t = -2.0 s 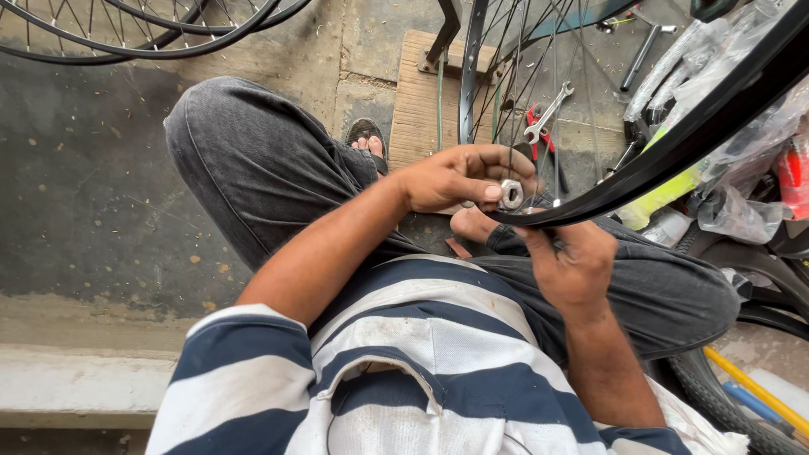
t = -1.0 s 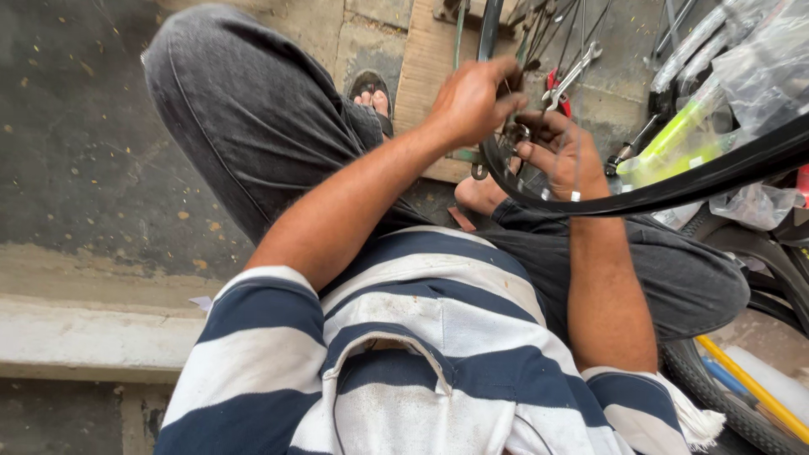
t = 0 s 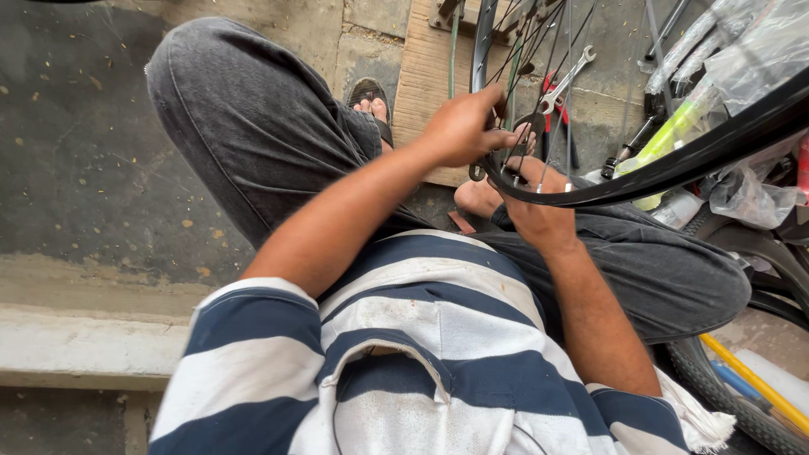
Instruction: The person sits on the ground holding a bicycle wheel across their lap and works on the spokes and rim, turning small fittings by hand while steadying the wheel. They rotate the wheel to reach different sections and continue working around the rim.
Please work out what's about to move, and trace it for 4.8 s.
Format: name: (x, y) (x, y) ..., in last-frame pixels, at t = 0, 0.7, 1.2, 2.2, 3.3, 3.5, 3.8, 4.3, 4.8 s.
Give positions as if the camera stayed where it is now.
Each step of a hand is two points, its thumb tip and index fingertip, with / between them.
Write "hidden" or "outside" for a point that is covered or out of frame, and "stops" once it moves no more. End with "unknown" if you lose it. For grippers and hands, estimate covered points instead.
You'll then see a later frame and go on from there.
black spoked bicycle wheel: (613, 57) (605, 78) (608, 94) (584, 73) (580, 103) (585, 93) (570, 77) (580, 79) (583, 87)
round silver spoke key: hidden hidden (505, 159) hidden (529, 132) (515, 140) (490, 133) stops
left hand: (504, 142)/(491, 114) (487, 115)/(488, 100) (500, 170)/(523, 152) (476, 150)/(476, 122) (477, 213)/(480, 183) (499, 103)/(485, 98) (491, 97)/(489, 88) (501, 100)/(499, 87) (498, 105)/(500, 97)
right hand: (489, 181)/(502, 170) (509, 201)/(515, 190) (543, 225)/(551, 208) (499, 149)/(493, 123) (533, 122)/(535, 113) (519, 139)/(521, 124) (496, 131)/(491, 114) (495, 139)/(499, 123) (487, 140)/(493, 124)

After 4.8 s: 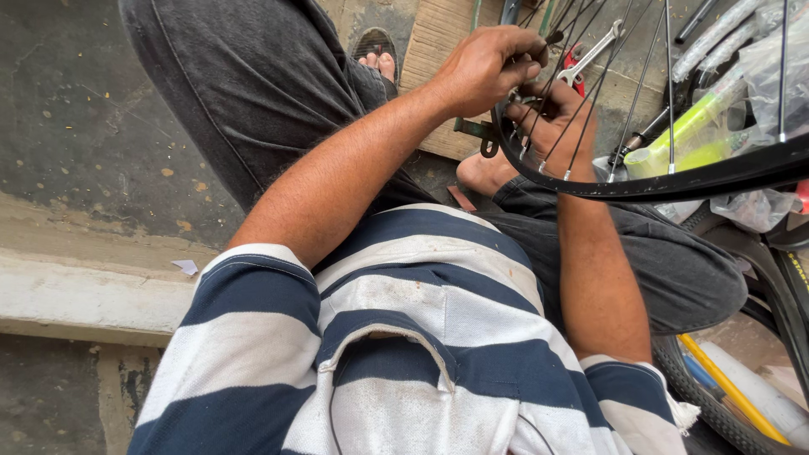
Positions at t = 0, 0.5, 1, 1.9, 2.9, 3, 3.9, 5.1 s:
black spoked bicycle wheel: (632, 57) (628, 47) (668, 15) (695, 20) (636, 42) (638, 48) (680, 2) outside
round silver spoke key: (516, 97) (521, 113) (528, 130) (560, 153) (511, 105) (514, 107) (539, 144) (543, 119)
left hand: (533, 69)/(536, 60) (525, 95)/(517, 66) (552, 139)/(533, 115) (570, 165)/(587, 137) (515, 118)/(520, 88) (515, 121)/(524, 91) (548, 149)/(556, 118) (574, 136)/(567, 116)
right hand: (513, 108)/(522, 91) (508, 139)/(518, 132) (530, 173)/(547, 162) (577, 188)/(593, 177) (512, 155)/(527, 148) (514, 157)/(529, 150) (544, 177)/(560, 167) (553, 164)/(569, 140)

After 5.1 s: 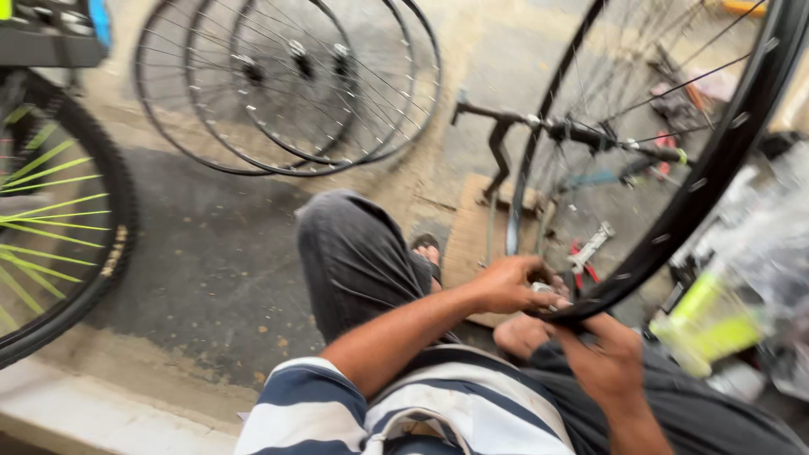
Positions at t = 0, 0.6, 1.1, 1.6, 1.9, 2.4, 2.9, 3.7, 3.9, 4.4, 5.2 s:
black spoked bicycle wheel: (626, 139) (621, 135) (610, 222) (597, 234) (600, 237) (604, 224) (604, 217) (601, 229) (595, 237) (597, 241) (606, 206)
round silver spoke key: (542, 289) (552, 284) (561, 279) (527, 274) (527, 275) (533, 283) (541, 293) (538, 298) (553, 290) (523, 286) (536, 295)
left hand: (568, 301)/(563, 288) (540, 285)/(543, 266) (530, 227)/(530, 222) (528, 248)/(529, 239) (534, 251)/(534, 242) (545, 281)/(522, 264) (548, 303)/(552, 296) (532, 257)/(530, 249) (533, 261)/(530, 255) (533, 268)/(531, 260) (538, 300)/(546, 294)
right hand: (553, 323)/(561, 303) (556, 287)/(552, 272) (563, 282)/(565, 264) (534, 279)/(535, 263) (524, 282)/(530, 265) (519, 307)/(528, 300) (541, 322)/(547, 314) (540, 301)/(544, 283) (562, 300)/(570, 280) (526, 284)/(530, 274) (548, 324)/(552, 319)

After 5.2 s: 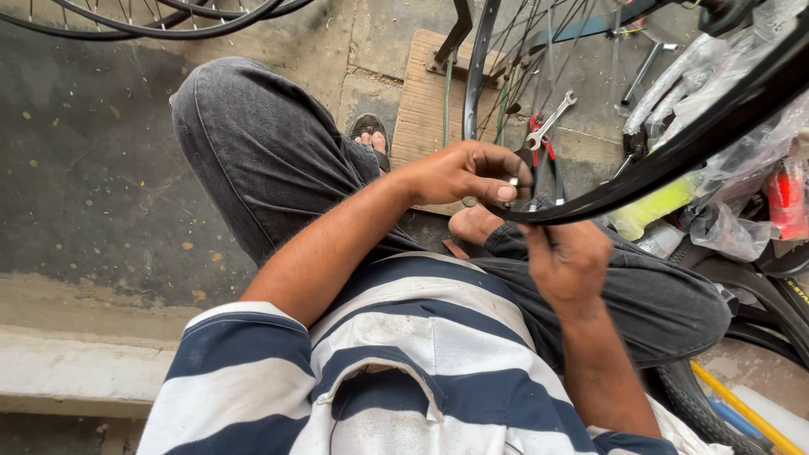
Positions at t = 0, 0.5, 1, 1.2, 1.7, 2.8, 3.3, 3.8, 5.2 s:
black spoked bicycle wheel: (607, 70) (611, 68) (600, 80) (599, 86) (575, 96) (573, 95) (575, 101) (575, 109) (571, 97)
round silver spoke key: (512, 187) (520, 190) (513, 190) (506, 189) (488, 150) hidden (536, 155) (485, 164) hidden
left hand: (515, 194)/(522, 185) (509, 183)/(532, 174) (519, 208)/(533, 185) (504, 208)/(525, 193) (490, 160)/(493, 140) (503, 161)/(479, 163) (490, 114)/(494, 115) (484, 133)/(484, 123) (484, 153)/(489, 147)
right hand: (525, 219)/(529, 213) (534, 220)/(538, 213) (529, 219)/(534, 213) (518, 219)/(524, 211) (512, 217)/(523, 207) (507, 190)/(512, 171) (531, 166)/(540, 146) (486, 166)/(484, 151) (484, 208)/(489, 202)

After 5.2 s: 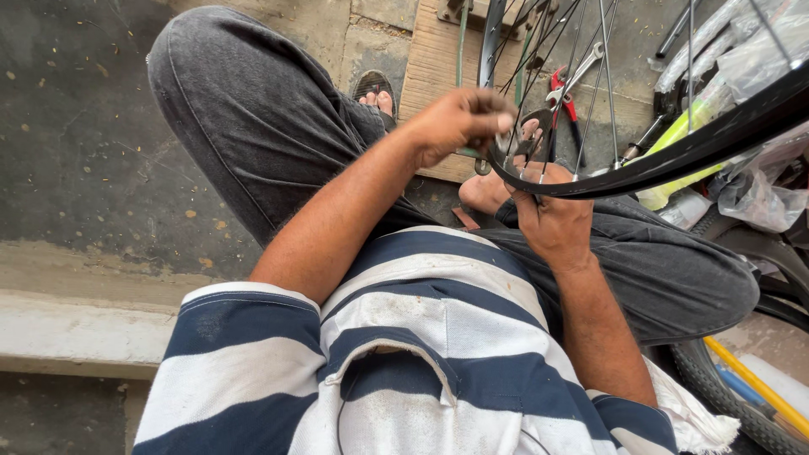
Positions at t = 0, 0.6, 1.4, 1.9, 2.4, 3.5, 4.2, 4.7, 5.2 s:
black spoked bicycle wheel: (613, 57) (611, 65) (649, 33) (584, 22) (669, 61) (595, 86) stops
round silver spoke key: hidden hidden (543, 160) (471, 119) hidden (534, 90) hidden hidden hidden
left hand: (508, 118)/(513, 112) (504, 122)/(495, 103) (535, 166)/(567, 142) (481, 138)/(487, 110) (603, 122)/(594, 98) (485, 191)/(493, 165) (470, 178)/(475, 161) (484, 185)/(489, 164) (487, 192)/(492, 173)
right hand: (508, 179)/(513, 173) (511, 181)/(517, 173) (565, 181)/(576, 170) (501, 136)/(502, 111) (483, 116)/(488, 94) (533, 97)/(540, 71) (503, 138)/(499, 135) stops

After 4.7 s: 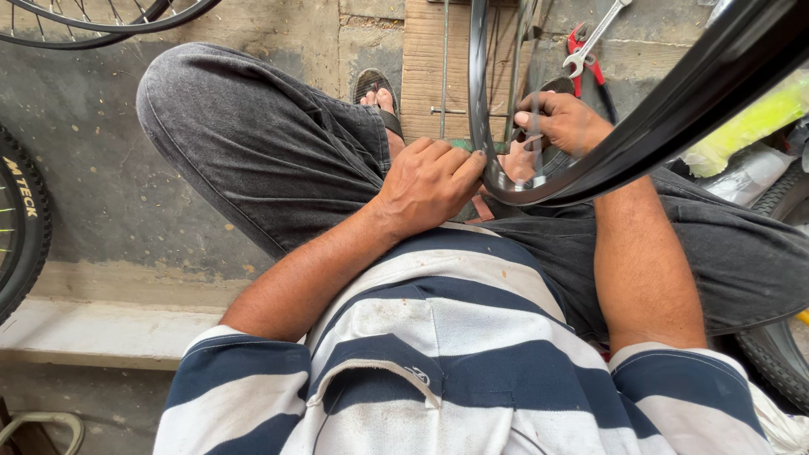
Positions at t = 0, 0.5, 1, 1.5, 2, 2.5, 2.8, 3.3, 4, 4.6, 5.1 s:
left hand: (482, 182)/(484, 159) (485, 189)/(486, 168) (496, 201)/(489, 168) (474, 176)/(477, 154) (500, 215)/(490, 180) (468, 182)/(477, 154) (485, 211)/(485, 175) (482, 205)/(483, 168) (493, 211)/(484, 184) (472, 178)/(471, 157) (471, 179)/(476, 153)

